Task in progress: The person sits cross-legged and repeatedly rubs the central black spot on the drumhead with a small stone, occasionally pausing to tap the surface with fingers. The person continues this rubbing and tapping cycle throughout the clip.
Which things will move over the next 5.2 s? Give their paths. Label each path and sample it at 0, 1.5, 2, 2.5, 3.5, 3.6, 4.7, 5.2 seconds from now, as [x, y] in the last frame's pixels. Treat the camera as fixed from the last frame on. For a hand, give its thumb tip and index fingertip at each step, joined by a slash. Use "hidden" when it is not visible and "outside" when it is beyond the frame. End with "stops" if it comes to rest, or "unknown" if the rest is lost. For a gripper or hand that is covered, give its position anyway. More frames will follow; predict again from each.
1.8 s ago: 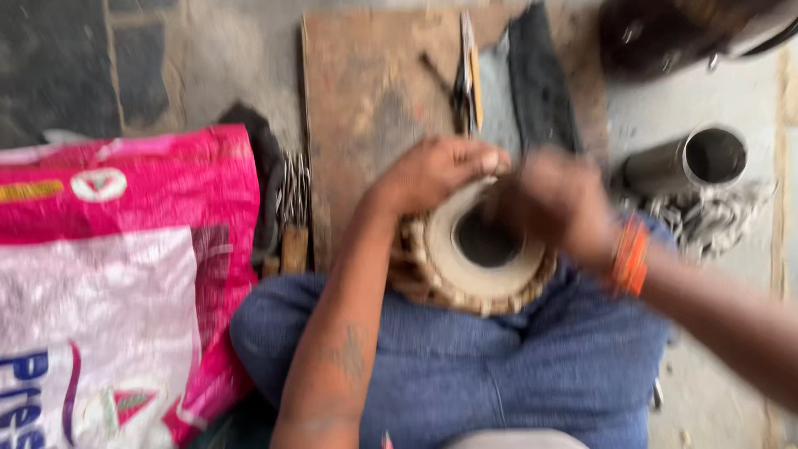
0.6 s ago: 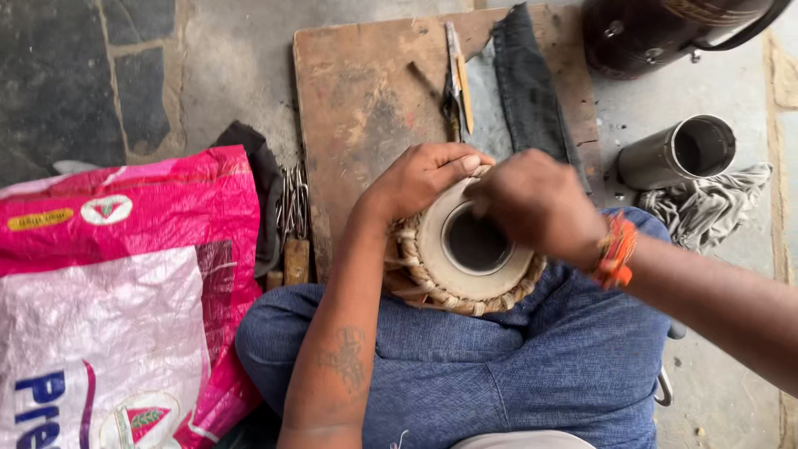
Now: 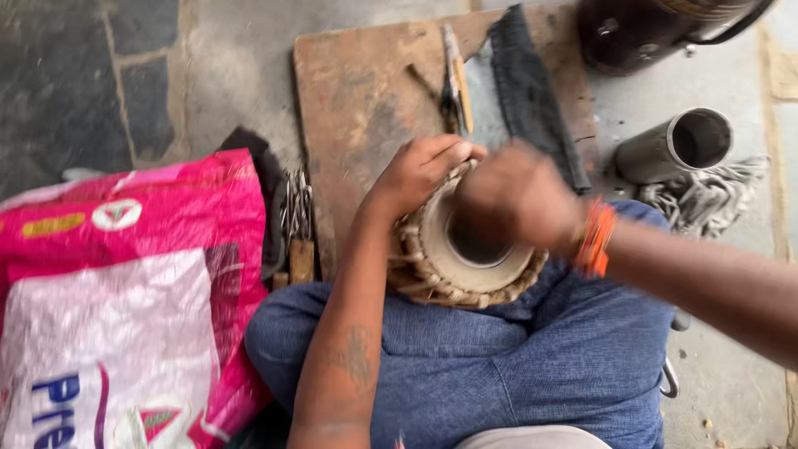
small tabla drum: [474, 234] [460, 221] [474, 235] [474, 235] [474, 235] [474, 235] [458, 238] [455, 244]
small round black stone: hidden hidden [535, 186] [510, 164] [503, 172] [508, 175] [517, 189] [517, 189]
grey stained cloth: [517, 94] [517, 94] [517, 94] [517, 94] [517, 94] [517, 94] [546, 110] [535, 108]
left hand: [464, 147]/[476, 153] [439, 121]/[457, 120] [413, 173]/[405, 135] [464, 344]/[438, 251] [516, 334]/[473, 256] [525, 330]/[480, 252] [454, 167]/[437, 158] [449, 178]/[435, 167]
right hand: [480, 196]/[468, 175] [427, 219]/[436, 214] [506, 190]/[502, 169] [493, 179]/[503, 161] [505, 193]/[505, 178] [508, 193]/[506, 181] [603, 111]/[620, 81] [512, 147]/[531, 99]

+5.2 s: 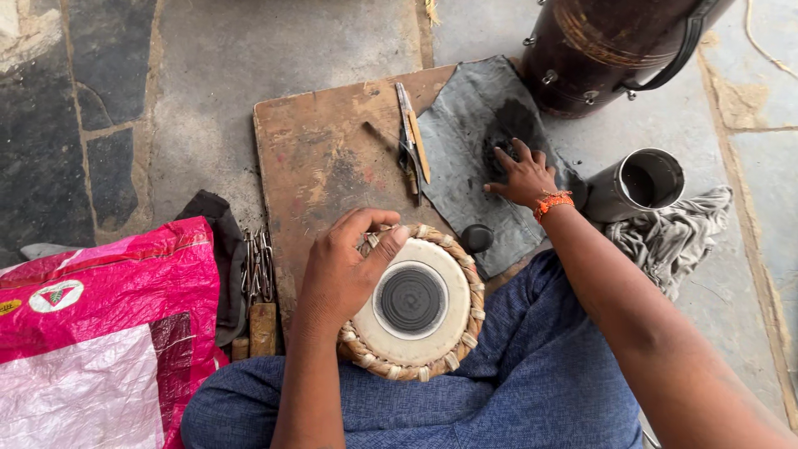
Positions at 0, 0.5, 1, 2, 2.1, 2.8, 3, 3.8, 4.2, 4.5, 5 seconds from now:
small tabla drum: [410, 301] [432, 287] [432, 287] [416, 289] [417, 290] [420, 289] [417, 289] [421, 288] [416, 289] [417, 291] [424, 292]
left hand: [404, 231]/[392, 220] [290, 263]/[255, 243] [211, 403]/[174, 347] [394, 230]/[398, 211] [394, 230]/[397, 210] [390, 224]/[396, 209] [390, 225]/[394, 209] [388, 217]/[395, 204] [378, 213]/[369, 197] [419, 217]/[434, 207] [437, 209]/[434, 209]
right hand: [480, 190]/[494, 144] [495, 176]/[513, 164] [501, 164]/[514, 146] [477, 193]/[490, 166] [479, 185]/[495, 163] [485, 159]/[486, 161] [524, 139]/[512, 150] [519, 140]/[518, 149] [563, 145]/[538, 155] [621, 181]/[550, 174] [693, 205]/[686, 215]

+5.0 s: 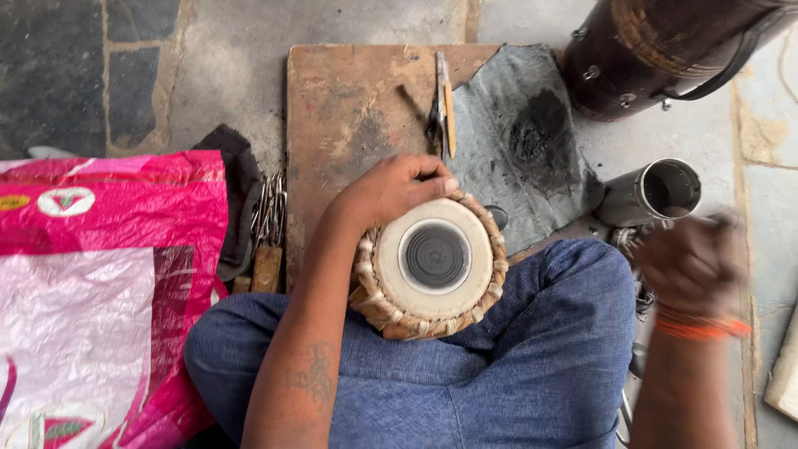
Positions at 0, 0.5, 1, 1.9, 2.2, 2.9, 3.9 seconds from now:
small tabla drum: [431, 262] [449, 264] [464, 271] [469, 275] [465, 275] [452, 274] [466, 277]
left hand: [456, 185]/[451, 185] [464, 187]/[453, 183] [476, 193]/[481, 191] [476, 194]/[480, 185] [450, 195]/[446, 187] [457, 201]/[446, 186] [477, 199]/[485, 193]
right hand: [712, 223]/[703, 231] [576, 305]/[563, 249] [470, 344]/[453, 263] [466, 338]/[451, 262] [594, 160]/[595, 165] [588, 194]/[562, 176] [506, 310]/[490, 239]

